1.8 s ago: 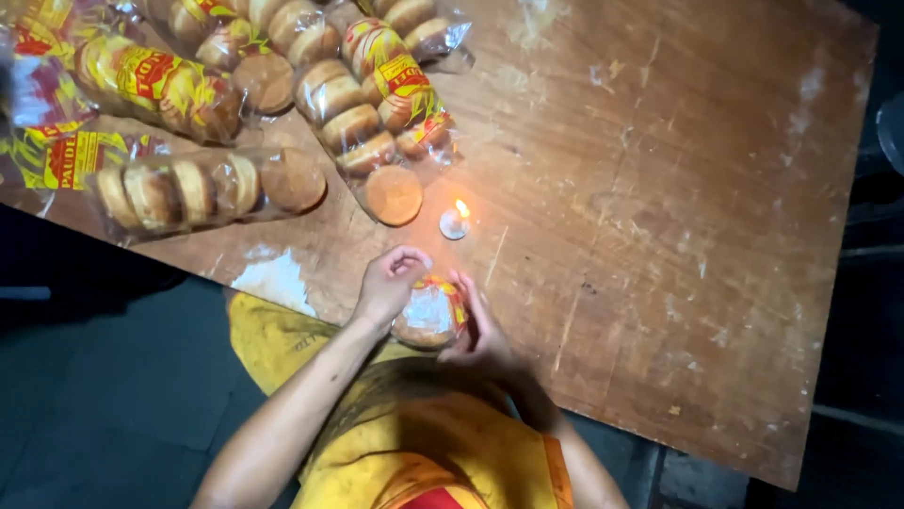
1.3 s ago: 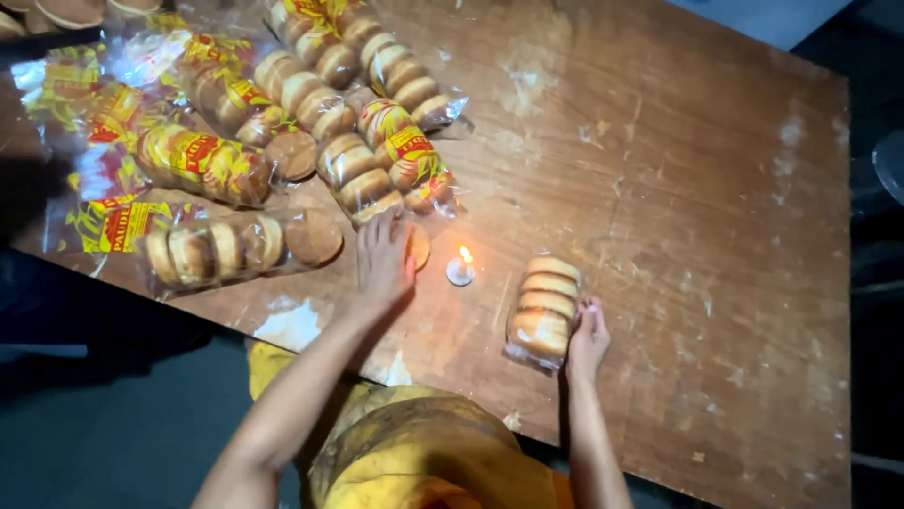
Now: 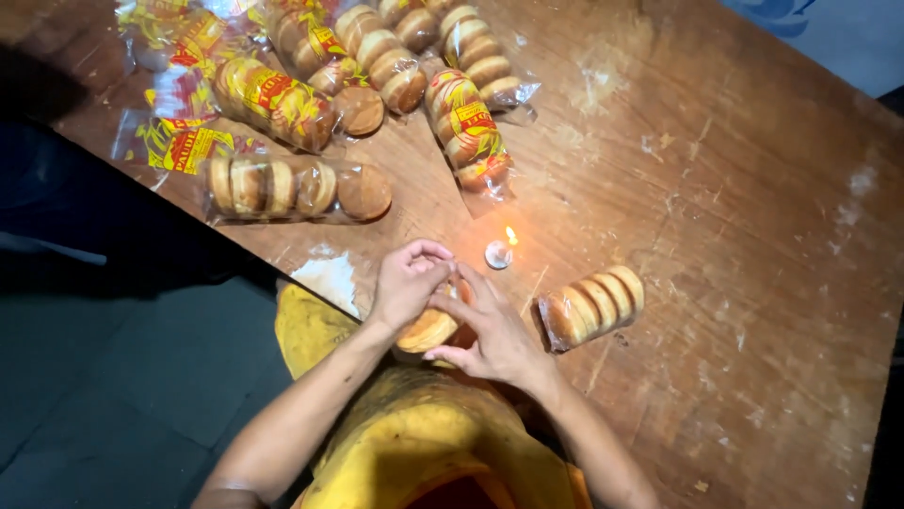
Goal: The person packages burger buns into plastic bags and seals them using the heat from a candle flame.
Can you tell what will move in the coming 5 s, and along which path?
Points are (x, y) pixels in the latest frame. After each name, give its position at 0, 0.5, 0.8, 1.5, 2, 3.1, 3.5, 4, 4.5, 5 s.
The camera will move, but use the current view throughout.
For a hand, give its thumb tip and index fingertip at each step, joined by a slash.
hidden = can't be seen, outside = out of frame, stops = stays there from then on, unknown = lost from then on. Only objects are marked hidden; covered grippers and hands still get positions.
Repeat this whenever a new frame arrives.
plastic bag of buns: (431, 322) (466, 322) (472, 314) (456, 315) (462, 306) (485, 299) (472, 300) (478, 302) (475, 321) (473, 325)
left hand: (449, 267)/(449, 257) (438, 298)/(437, 293) (448, 296)/(449, 293) (445, 273)/(447, 267) (428, 254)/(430, 243) (483, 358)/(496, 316) (463, 344)/(477, 334) (463, 332)/(472, 320) (473, 320)/(481, 314) (495, 273)/(496, 265)
right hand: (429, 358)/(430, 297) (461, 331)/(469, 307) (471, 315)/(479, 305) (471, 303)/(476, 279) (524, 308)/(530, 283) (543, 319)/(523, 270) (487, 337)/(480, 320) (482, 335)/(479, 321) (494, 325)/(491, 308) (505, 294)/(499, 291)

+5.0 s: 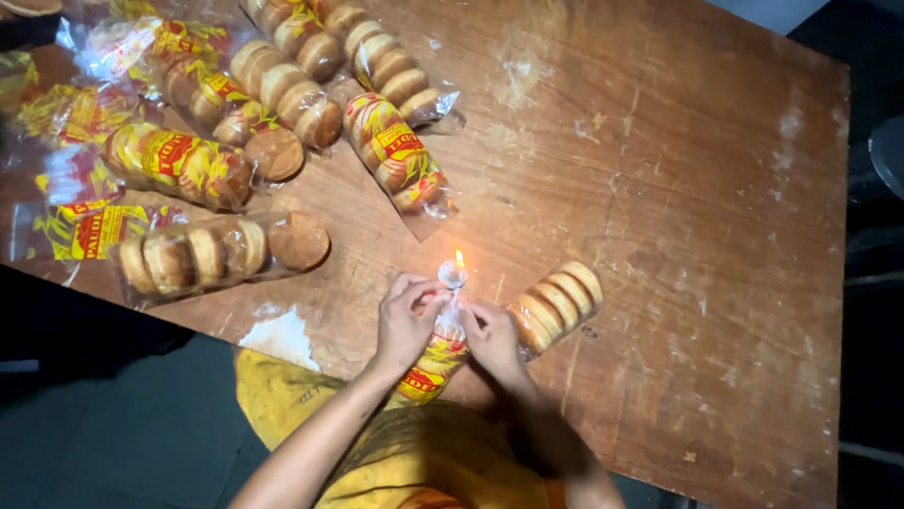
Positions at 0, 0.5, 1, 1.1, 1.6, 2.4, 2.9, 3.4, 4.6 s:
plastic bag of buns: (435, 356) (432, 345) (444, 338) (445, 343) (449, 341) (447, 340) (460, 344) (502, 354) (513, 184)
left hand: (445, 301)/(445, 292) (435, 298)/(436, 291) (447, 315)/(447, 301) (450, 299)/(450, 292) (451, 282)/(449, 282) (452, 284)/(449, 286) (457, 337)/(440, 327) (443, 302)/(457, 304) (447, 203)/(448, 175)
right hand: (462, 315)/(457, 313) (452, 327)/(452, 323) (462, 309)/(455, 302) (470, 296)/(464, 292) (472, 274)/(471, 286) (472, 278)/(472, 293) (481, 339)/(492, 328) (471, 382)/(501, 341) (560, 246)/(615, 231)

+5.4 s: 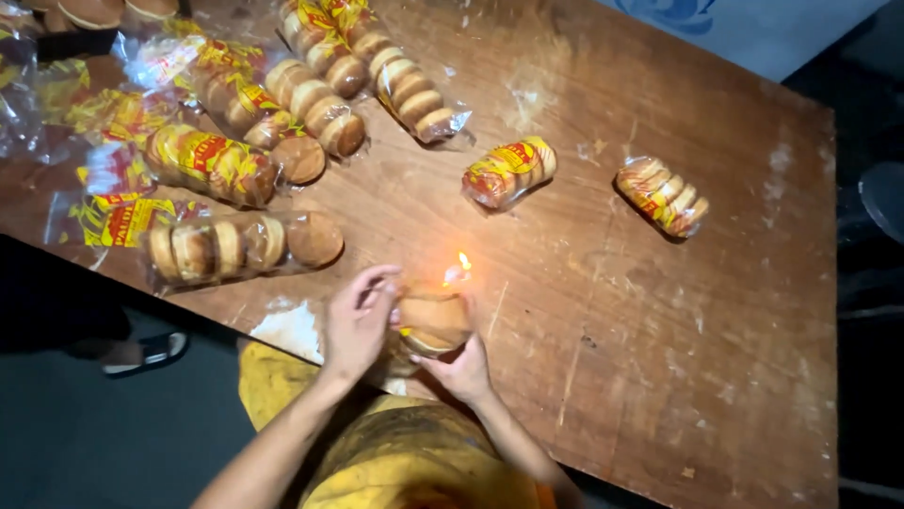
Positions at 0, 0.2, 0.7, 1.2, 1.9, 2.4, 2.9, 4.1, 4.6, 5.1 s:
plastic bag of buns: (432, 320) (414, 331) (405, 319) (375, 321) (393, 308) (400, 312) (412, 321) (421, 333) (419, 333) (425, 324)
small lit candle: (456, 277) (456, 277) (456, 277) (443, 266) stops
left hand: (400, 289)/(406, 282) (375, 325)/(384, 305) (389, 351)/(402, 340) (364, 369)/(380, 351) (403, 366)/(419, 350) (404, 364)/(395, 342) (415, 337)/(423, 328) (426, 270)/(418, 270) (426, 272)/(418, 273) (421, 308)/(406, 320)
right hand: (409, 356)/(450, 295) (411, 351)/(452, 292) (453, 307)/(477, 289) (446, 280)/(446, 256) (453, 328)/(460, 295) (414, 350)/(414, 342) (420, 350)/(416, 304) (444, 268)/(433, 287) (443, 269)/(430, 285) (434, 314)/(441, 305)

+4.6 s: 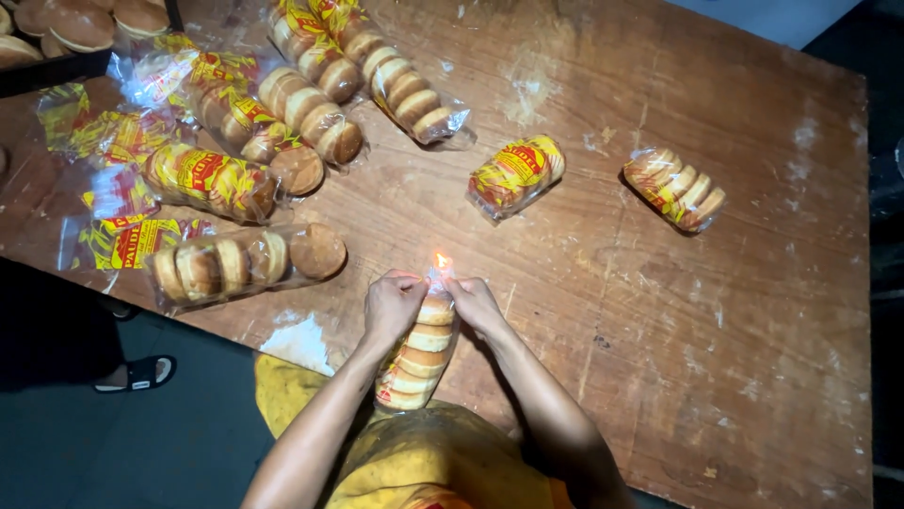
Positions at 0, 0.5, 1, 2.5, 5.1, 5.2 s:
plastic bag of buns: (420, 349) (421, 345) (433, 367) (632, 181) stops
plastic bag of buns: (222, 267) (222, 267) (222, 267) (334, 345) (405, 365) (404, 362)
round burger bun: (316, 252) (316, 252) (316, 252) (337, 245) hidden hidden
left hand: (426, 282)/(419, 283) (422, 323)/(407, 335) (397, 311)/(419, 321) (281, 354)/(292, 342) (400, 361)/(409, 341) (397, 361)/(412, 334)
right hand: (445, 276)/(433, 292) (436, 325)/(444, 315) (431, 415)/(451, 331) (351, 299)/(333, 252) (453, 325)/(452, 324) (447, 333)/(447, 331)

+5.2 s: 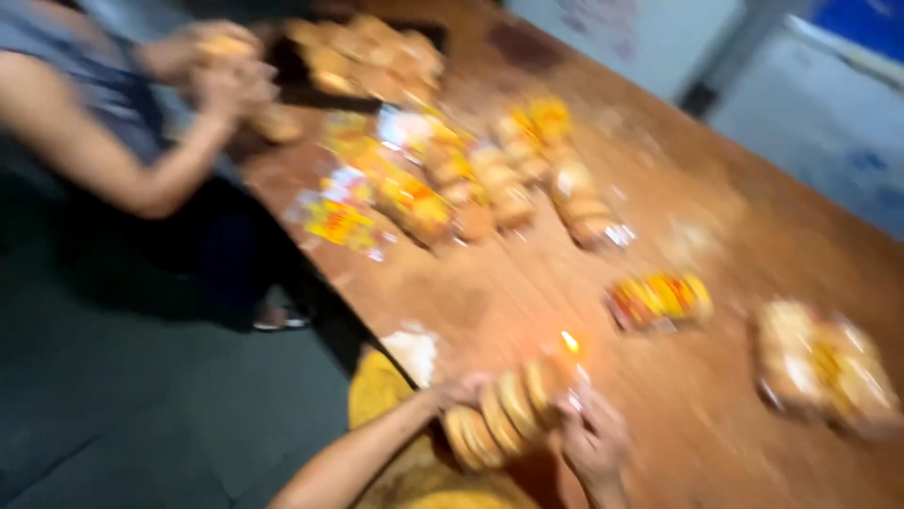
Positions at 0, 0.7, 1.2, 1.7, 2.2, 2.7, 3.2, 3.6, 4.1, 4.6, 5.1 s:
plastic bag of buns: (506, 410) (532, 421) (531, 422) (517, 420) (539, 415) (522, 419) (532, 416) (530, 418) stops
left hand: (492, 410)/(510, 395) (504, 461)/(525, 427) (522, 455)/(522, 438) (510, 401)/(511, 395) (515, 437)/(522, 431) (514, 422)/(523, 417) (561, 365)/(564, 359) (571, 352)/(566, 340) (554, 361)/(550, 359) (555, 361)/(550, 360) (558, 368)/(548, 368)
right hand: (565, 401)/(563, 400) (492, 460)/(499, 441) (517, 452)/(532, 424) (532, 430)/(538, 426) (548, 420)/(563, 390) (538, 434)/(535, 406) (561, 386)/(560, 377) (569, 375)/(565, 380) (569, 370)/(562, 375) (571, 373)/(563, 378) (570, 380)/(565, 385)

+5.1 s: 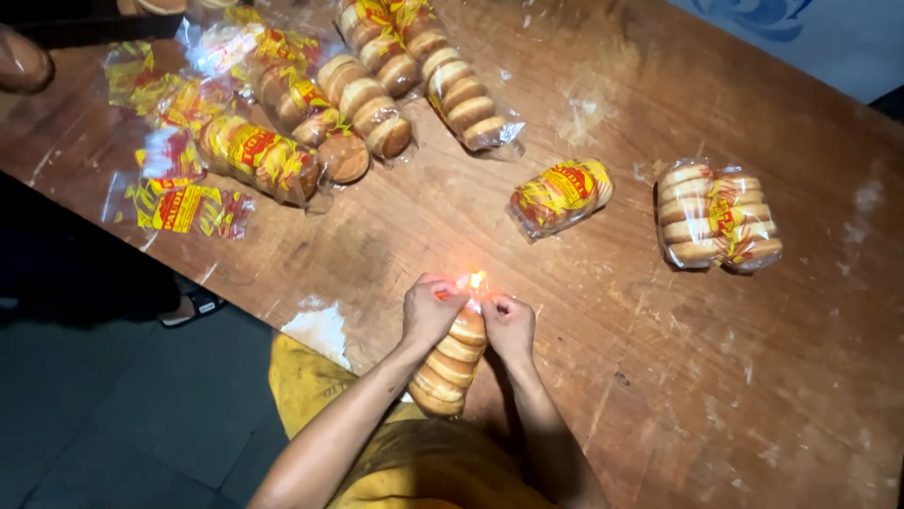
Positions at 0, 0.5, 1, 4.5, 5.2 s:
plastic bag of buns: (451, 359) (444, 382) (468, 369) (636, 227) (636, 227)
plastic bag of buns: (299, 107) (299, 107) (299, 107) (444, 350) (431, 350)
left hand: (465, 297)/(457, 300) (449, 343)/(446, 333) (397, 308)/(406, 306) (403, 370)/(428, 342) (402, 403)/(418, 363)
right hand: (483, 301)/(480, 307) (488, 359)/(486, 338) (476, 384)/(493, 340) unknown

